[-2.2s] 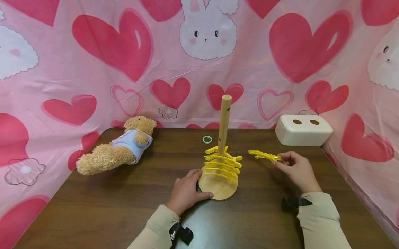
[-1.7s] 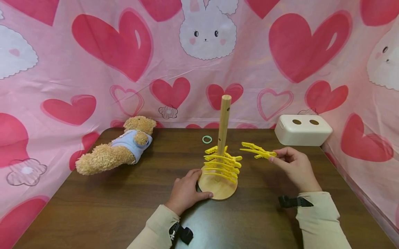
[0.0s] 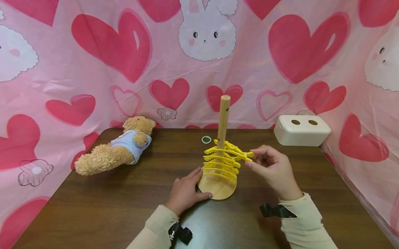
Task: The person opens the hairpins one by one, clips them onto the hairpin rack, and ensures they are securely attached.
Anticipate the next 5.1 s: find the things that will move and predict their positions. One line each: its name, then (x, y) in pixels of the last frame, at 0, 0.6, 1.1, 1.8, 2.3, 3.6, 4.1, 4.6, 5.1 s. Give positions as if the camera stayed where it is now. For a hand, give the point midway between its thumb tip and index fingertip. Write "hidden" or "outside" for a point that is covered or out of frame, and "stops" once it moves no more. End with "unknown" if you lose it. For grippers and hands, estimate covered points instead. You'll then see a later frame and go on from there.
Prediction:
yellow hair clip: (234, 151) (226, 149) stops
yellow hair clip: (275, 157) (275, 157) (275, 157) (275, 157) (275, 157) (275, 157) (267, 160) (270, 157) (269, 145)
right hand: (250, 158) (243, 157) (239, 157) (244, 154) (256, 149) (285, 160) (280, 166) (282, 157) (278, 148)

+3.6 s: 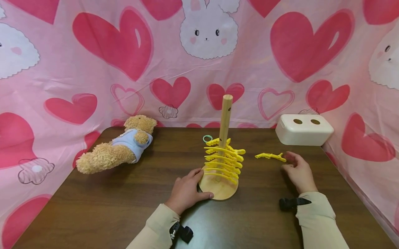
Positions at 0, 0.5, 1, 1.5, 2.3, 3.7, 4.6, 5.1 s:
yellow hair clip: (271, 156) (269, 159) (272, 157) (271, 144) (261, 140) (241, 147) (229, 141) (225, 141)
right hand: (286, 159) (282, 165) (284, 156) (280, 148) (271, 145) (253, 152) (239, 148) (240, 146)

